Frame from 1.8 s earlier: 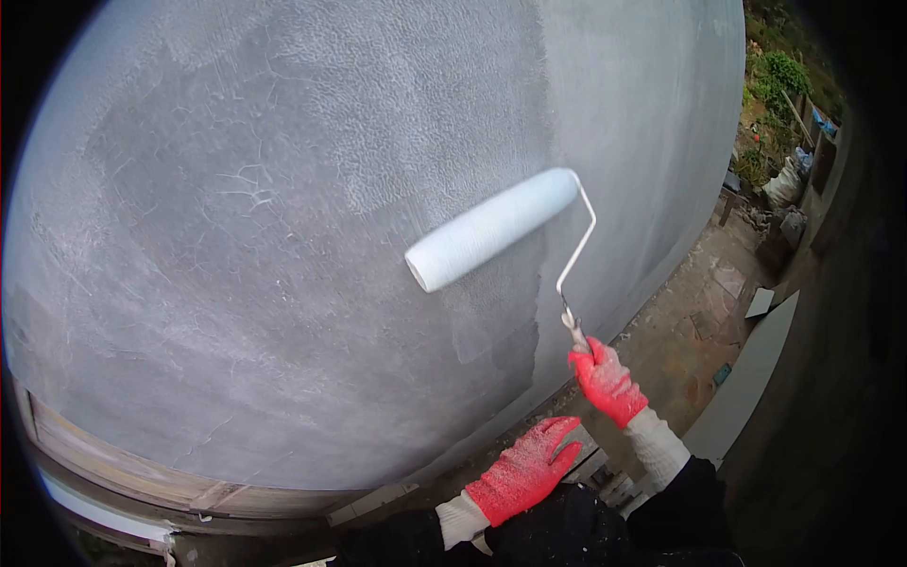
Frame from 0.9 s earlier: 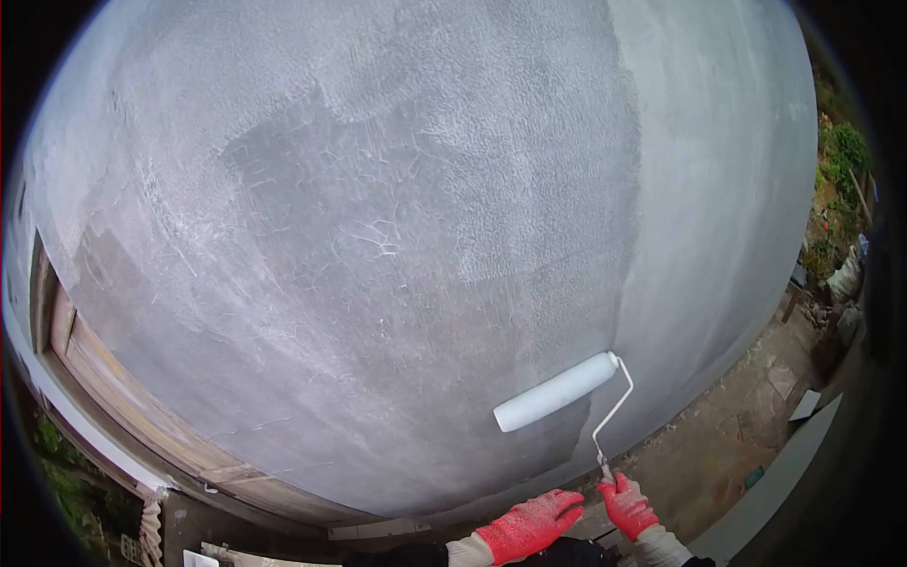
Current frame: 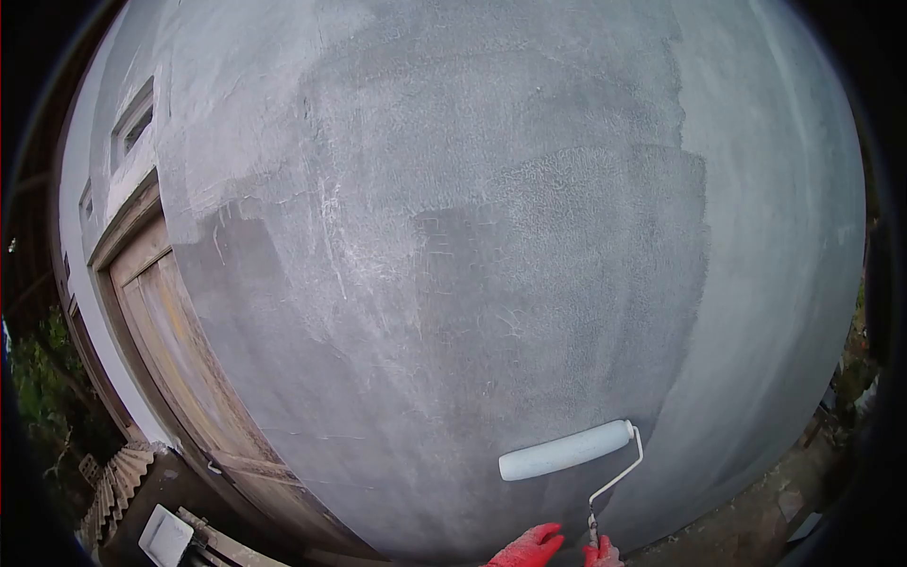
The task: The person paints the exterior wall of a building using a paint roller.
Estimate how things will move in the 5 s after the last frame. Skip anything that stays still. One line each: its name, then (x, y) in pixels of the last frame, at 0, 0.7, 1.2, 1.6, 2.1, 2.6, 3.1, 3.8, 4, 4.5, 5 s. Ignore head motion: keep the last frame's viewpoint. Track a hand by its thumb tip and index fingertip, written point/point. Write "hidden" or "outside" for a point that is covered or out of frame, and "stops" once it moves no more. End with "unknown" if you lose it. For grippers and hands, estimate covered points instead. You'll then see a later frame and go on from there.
paint roller with pale blue sleeve: (565, 451) (495, 276) (507, 430) (416, 158) (459, 388) (378, 281) (307, 282) (284, 322) (225, 210) (260, 299) (260, 335)
left hand: (561, 536)/(560, 526) (509, 554)/(507, 535) outside/(464, 551) (455, 553)/(459, 533) (434, 538)/(432, 515) (388, 510)/(402, 495) (343, 417)/(368, 425) (318, 436)/(334, 454) (267, 333)/(282, 358) (292, 411)/(303, 432) (288, 435)/(298, 454)
right hand: (586, 539)/(592, 530) (531, 445)/(538, 449) (516, 538)/(525, 542) (466, 368)/(471, 377) (475, 517)/(485, 521) (401, 455)/(414, 461) (355, 452)/(380, 432) (360, 550)/(364, 531) (319, 510)/(328, 478) (339, 563)/(338, 540) (352, 557)/(348, 541)

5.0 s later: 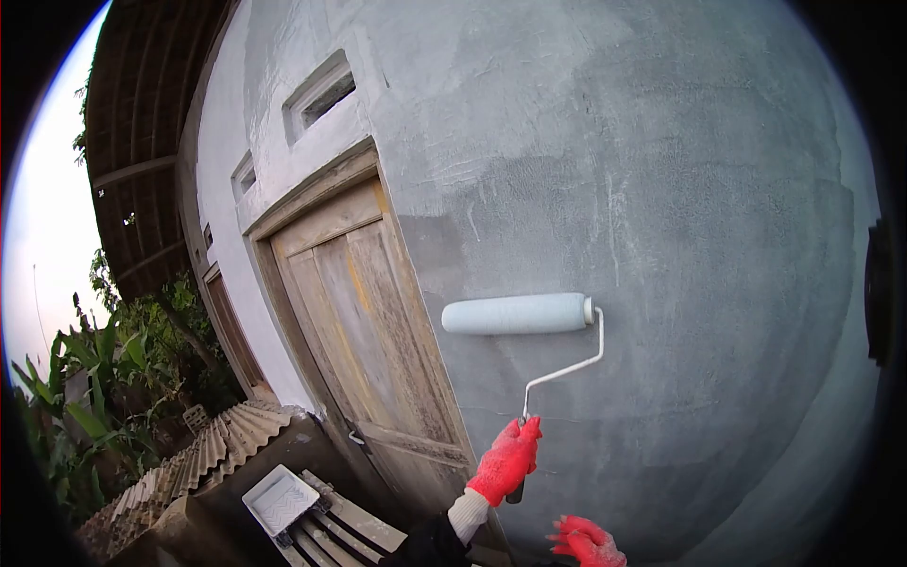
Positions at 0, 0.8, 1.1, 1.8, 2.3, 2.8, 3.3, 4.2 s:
paint roller with pale blue sleeve: (517, 315) (507, 359) (482, 279) (476, 303) (493, 377) (436, 225) (438, 221) (431, 184)
left hand: (536, 414)/(537, 433) (522, 446)/(524, 462) (504, 389)/(509, 408) (493, 404)/(497, 422) (501, 457)/(503, 474) (460, 336)/(468, 359) (456, 326)/(454, 352) (470, 292)/(467, 318)
right hand: (574, 534)/(566, 519) (574, 538)/(563, 528) (510, 498)/(523, 472) (477, 496)/(476, 477) (465, 509)/(461, 488) (439, 416)/(436, 405) (415, 400)/(419, 394) (440, 362)/(449, 365)

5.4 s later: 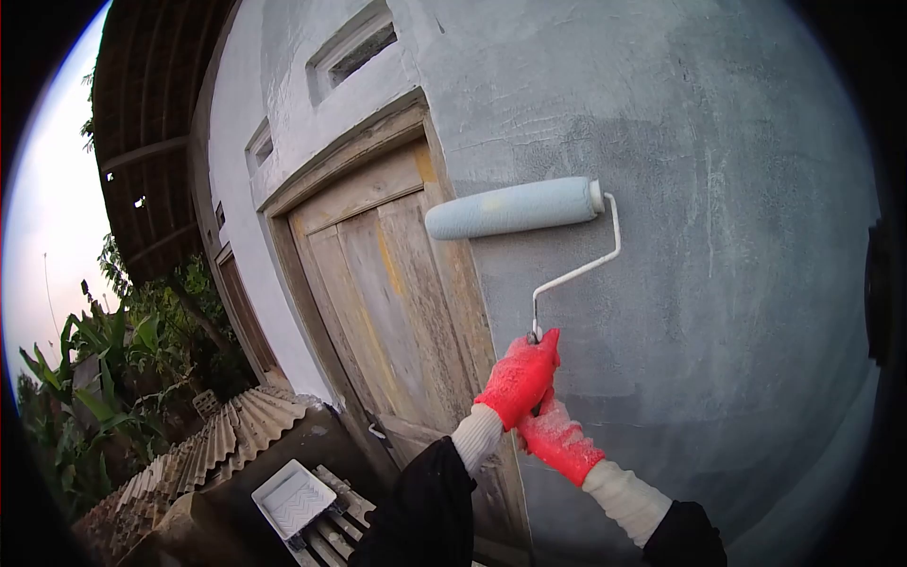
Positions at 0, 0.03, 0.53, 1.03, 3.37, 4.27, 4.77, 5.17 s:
paint roller with pale blue sleeve: (513, 207) (510, 193) (539, 316) (495, 144) (624, 422) (629, 394) (629, 474) (662, 302)
left hand: (556, 338)/(550, 368) (554, 320)/(549, 351) (569, 425)/(560, 452) (538, 272)/(535, 302) (633, 507)/(621, 510) (584, 537)/(591, 526) outside/(622, 560) outside/(622, 557)
right hand: (511, 414)/(521, 410) (508, 401)/(518, 398) (523, 490)/(534, 481) (495, 347)/(502, 351) unknown

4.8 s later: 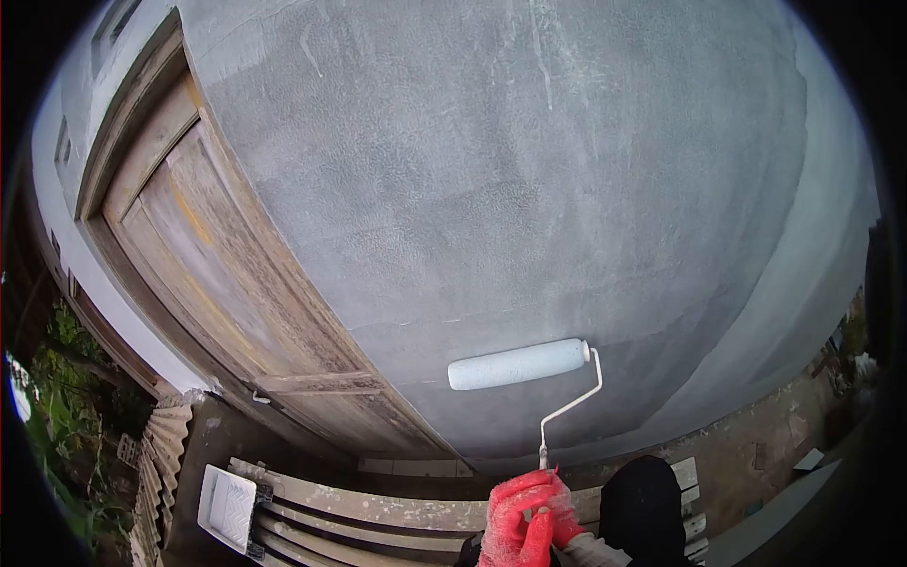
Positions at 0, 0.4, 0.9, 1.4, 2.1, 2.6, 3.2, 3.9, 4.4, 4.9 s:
paint roller with pale blue sleeve: (519, 364) (491, 155) (556, 393) (551, 259) (627, 176) (590, 377) (651, 305) (716, 221) (658, 337) (709, 296)
left hand: (539, 508)/(543, 490) (538, 502)/(543, 482) (530, 515)/(540, 498) (540, 501)/(547, 484) (564, 502)/(571, 484) (592, 496)/(601, 479) (634, 473)/(645, 456) (672, 488)/(684, 473) (672, 478)/(676, 466) (680, 469)/(680, 461)
right hand: (531, 481)/(532, 486) (559, 359)/(559, 366) (568, 483)/(570, 491) (579, 407)/(580, 415) (624, 359)/(622, 372) (596, 469)/(593, 479) (652, 421)/(647, 435) (707, 362)/(695, 378) (660, 437)/(652, 451) (709, 399)/(699, 414)

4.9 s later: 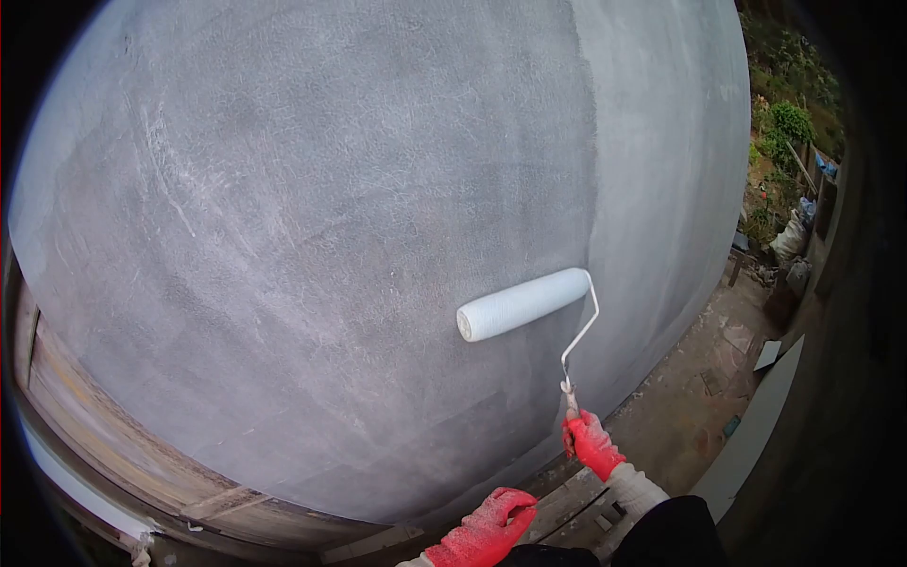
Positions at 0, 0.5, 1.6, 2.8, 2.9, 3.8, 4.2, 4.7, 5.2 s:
paint roller with pale blue sleeve: (524, 303) (533, 145) (556, 413) (510, 321) (504, 316) (501, 374) (512, 421) (519, 452) (481, 419)
left hand: (532, 514)/(530, 504) (537, 502)/(536, 494) (516, 500)/(516, 498) (529, 490)/(528, 489) (519, 493)/(520, 492) (495, 478)/(496, 481) (485, 478)/(489, 483) (467, 501)/(472, 503) (464, 492)/(469, 496)
right hand: (569, 410)/(566, 428) (600, 296)/(598, 323) (594, 442)/(605, 450) (603, 433)/(612, 430) (596, 436)/(605, 435) (584, 468)/(592, 472) (566, 470)/(573, 474) (532, 481)/(531, 478) (551, 502)/(555, 497)

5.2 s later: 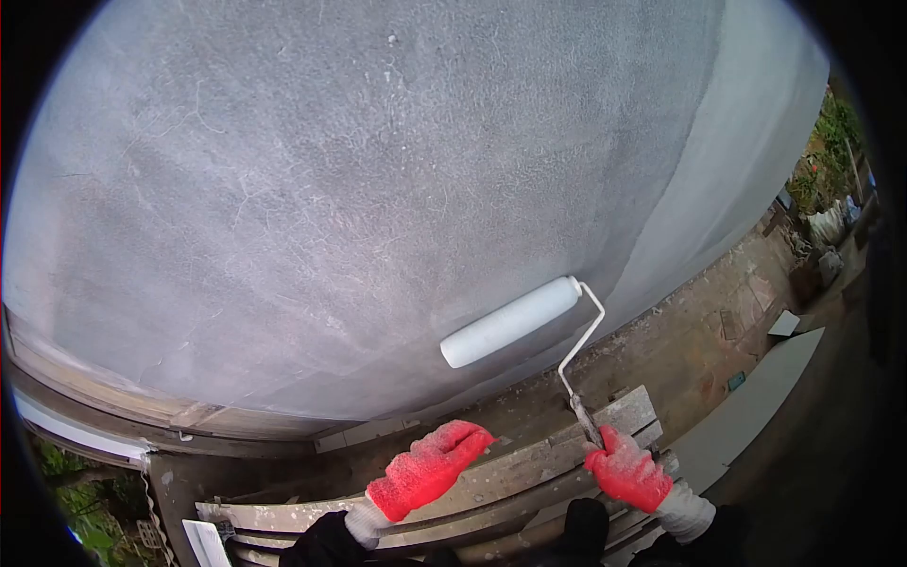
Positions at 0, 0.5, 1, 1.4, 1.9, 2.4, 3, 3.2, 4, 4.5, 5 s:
paint roller with pale blue sleeve: (512, 322) (480, 333) (437, 332) (446, 358) (488, 380) (471, 377) (360, 317) (403, 366) (441, 400) (365, 396) (255, 385)
left hand: (481, 440)/(485, 439) (407, 465)/(426, 467) (361, 464)/(384, 468) (329, 455)/(352, 457) (306, 488)/(326, 493) (318, 483)/(337, 486) (275, 471)/(298, 471) (280, 475)/(301, 475) (309, 475)/(326, 478) (311, 466)/(329, 466) (265, 483)/(283, 483)
right hand: (586, 456)/(590, 448) (540, 461)/(550, 455) (522, 486)/(528, 489) (515, 469)/(524, 476) (500, 418)/(507, 418) (502, 435)/(508, 437) (440, 511)/(456, 495) (461, 501)/(472, 492) (449, 429)/(452, 430) (430, 487)/(437, 491) outside

